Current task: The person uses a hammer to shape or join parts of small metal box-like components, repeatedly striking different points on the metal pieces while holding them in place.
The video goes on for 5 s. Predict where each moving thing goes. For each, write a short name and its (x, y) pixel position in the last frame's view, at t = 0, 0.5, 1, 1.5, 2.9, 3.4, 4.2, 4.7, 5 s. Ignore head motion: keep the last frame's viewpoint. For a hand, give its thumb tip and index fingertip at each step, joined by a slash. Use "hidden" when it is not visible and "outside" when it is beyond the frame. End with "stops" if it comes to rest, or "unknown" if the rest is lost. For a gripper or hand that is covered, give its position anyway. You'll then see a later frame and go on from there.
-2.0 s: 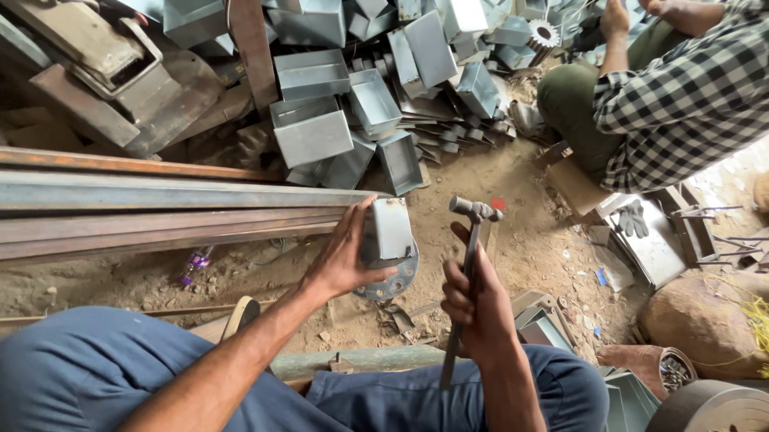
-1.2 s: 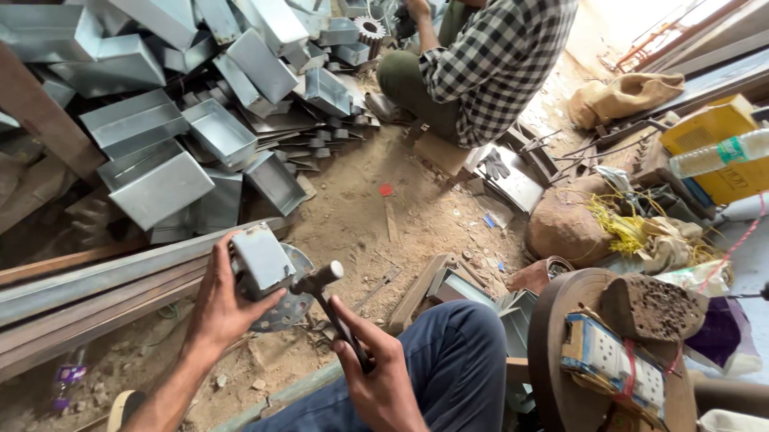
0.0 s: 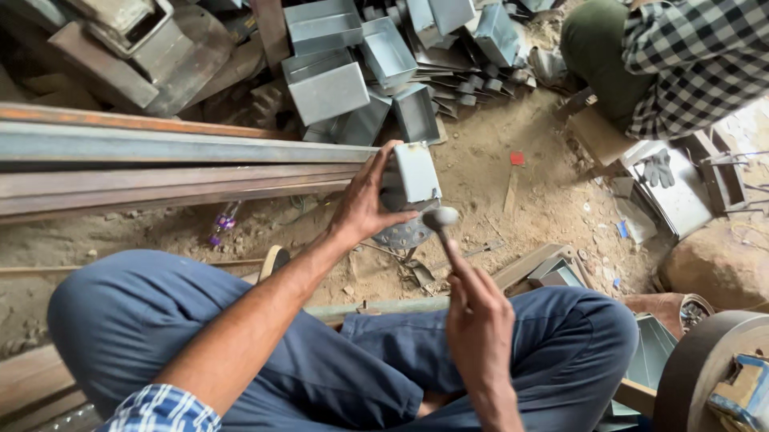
small galvanized metal box: (412, 176) (406, 178) (410, 180) (412, 181) (408, 182) (408, 180) (400, 161) (389, 183) (395, 189)
ball-peen hammer: (454, 254) (509, 217) (491, 235) (480, 231) (489, 202) (456, 193) (482, 221) (476, 225) (472, 226)
left hand: (416, 224)/(389, 141) (422, 212)/(387, 139) (419, 207)/(398, 146) (428, 227)/(405, 145) (422, 224)/(403, 148) (421, 222)/(403, 147) (414, 198)/(387, 128) (335, 121)/(419, 130) (342, 125)/(432, 130)
right hand: (455, 283)/(449, 240) (511, 208)/(511, 190) (491, 222)/(491, 216) (477, 225)/(481, 213) (482, 229)/(487, 188) (467, 203)/(470, 160) (479, 219)/(491, 192) (475, 219)/(485, 196) (472, 218)/(482, 195)

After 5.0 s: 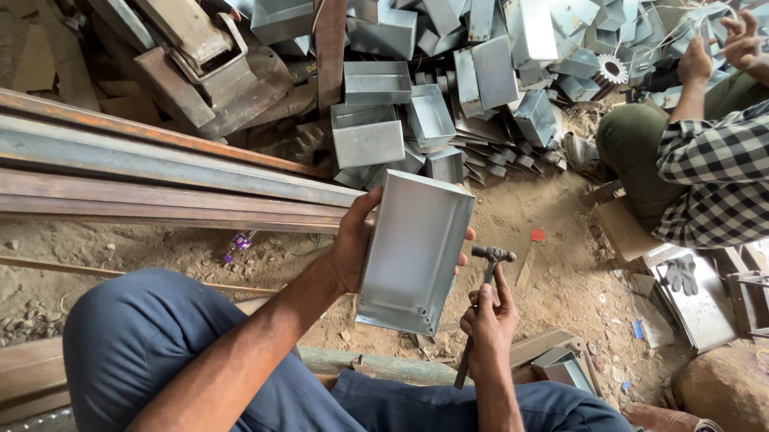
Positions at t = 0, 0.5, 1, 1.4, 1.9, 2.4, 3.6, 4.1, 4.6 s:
small galvanized metal box: (415, 252) (417, 253) (430, 256) (419, 247) (423, 270) (419, 300) (434, 263) (424, 257) (424, 260)
left hand: (376, 181)/(461, 202) (378, 194)/(432, 219) (401, 204)/(434, 228) (421, 213)/(435, 199) (428, 233)/(441, 266) (419, 234)/(432, 265) (399, 277)/(467, 230) (390, 260)/(461, 225) (393, 259)/(457, 228)
right hand: (484, 286)/(499, 265) (486, 287)/(498, 265) (484, 284)/(495, 264) (487, 286)/(499, 265) (501, 276)/(481, 275) (456, 285)/(477, 280) (477, 283)/(481, 288) (461, 284)/(466, 287) (462, 278)/(466, 281)

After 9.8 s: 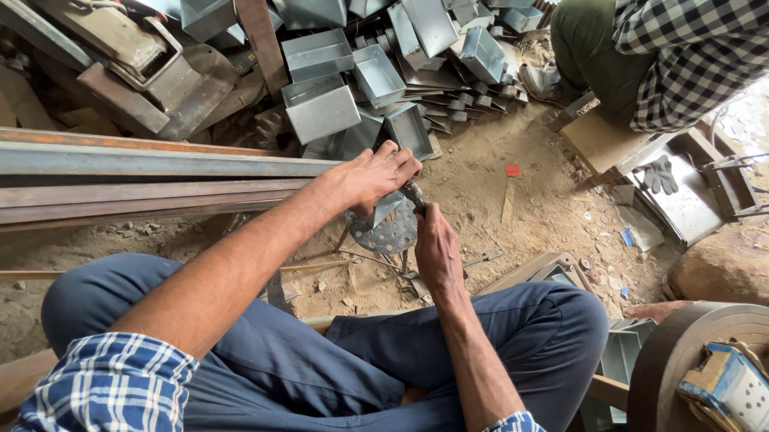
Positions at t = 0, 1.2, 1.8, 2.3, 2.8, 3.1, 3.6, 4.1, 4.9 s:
small galvanized metal box: (384, 206) (390, 202) (392, 197) (383, 195) (391, 203) (397, 198) (403, 176) (393, 172) (405, 173)
ball-peen hammer: (430, 222) (419, 243) (450, 224) (437, 228) (453, 218) (457, 223) (454, 218) (448, 214) (450, 224)
left hand: (360, 205)/(417, 163) (367, 214)/(411, 162) (372, 218)/(414, 157) (369, 227)/(348, 152) (364, 243)/(366, 164) (368, 233)/(351, 150) (361, 185)/(353, 152) (343, 172)/(329, 140) (342, 161)/(342, 140)
right hand: (420, 215)/(425, 219) (414, 233)/(417, 229) (437, 213)/(437, 217) (460, 192)/(440, 209) (441, 201)/(451, 210) (450, 200)/(453, 210) (451, 203)/(461, 207) (441, 197)/(451, 207) (455, 201)/(454, 216)

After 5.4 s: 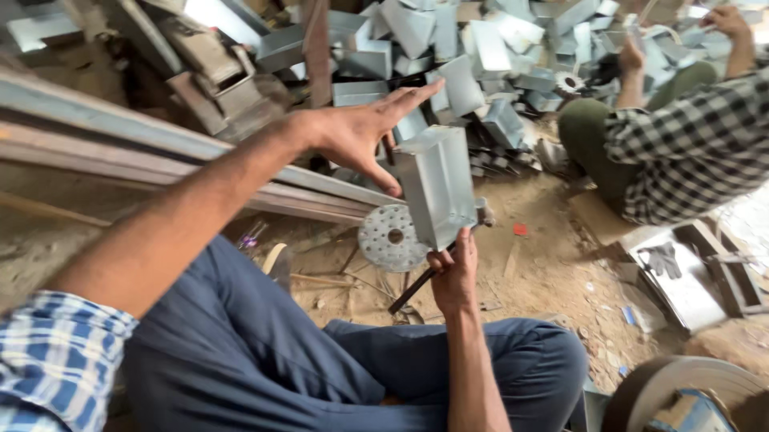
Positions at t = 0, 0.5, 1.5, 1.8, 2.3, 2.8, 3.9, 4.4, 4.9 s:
small galvanized metal box: (436, 187) (418, 185) (399, 214) (399, 217) (401, 221) (400, 223) (388, 210) (391, 224) (393, 217)
ball-peen hammer: (447, 254) (472, 235) (428, 261) (430, 261) (426, 259) (423, 263) (439, 265) (440, 257) (439, 252)
left hand: (392, 204)/(440, 81) (439, 176)/(432, 162) (393, 194)/(443, 202) (406, 194)/(441, 201) (424, 200)/(443, 203) (424, 208)/(435, 207) (402, 198)/(400, 180) (359, 244)/(372, 179) (362, 237)/(370, 164)
right hand: (475, 226)/(460, 228) (474, 224)/(465, 227) (421, 256)/(427, 264) (421, 258)/(428, 262) (419, 259)/(423, 257) (417, 263)/(423, 259) (425, 259)/(430, 257) (435, 231)/(433, 245) (448, 227)/(439, 235)

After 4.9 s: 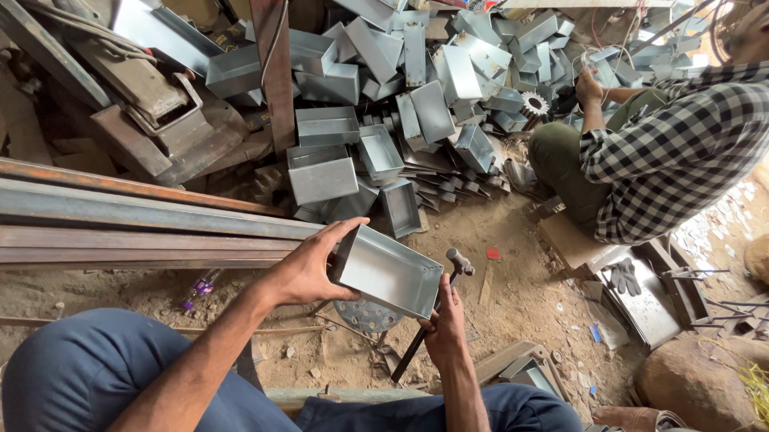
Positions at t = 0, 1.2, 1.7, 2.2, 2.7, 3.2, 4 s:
small galvanized metal box: (388, 272) (386, 273) (388, 275) (386, 277) (375, 289) (387, 276) (395, 262)
ball-peen hammer: (437, 305) (429, 319) (429, 312) (427, 312) (423, 320) (414, 326) (446, 311)
left hand: (356, 305)/(363, 217) (377, 253)/(403, 244) (375, 266)/(402, 248) (359, 288)/(400, 255) (381, 268)/(396, 264) (387, 261)/(407, 251) (357, 299)/(363, 224)
right hand: (447, 277)/(435, 284) (413, 306)/(420, 310) (414, 300)/(420, 307) (413, 300)/(417, 309) (402, 303)/(411, 306) (397, 317)/(405, 316) (448, 279)/(447, 294)

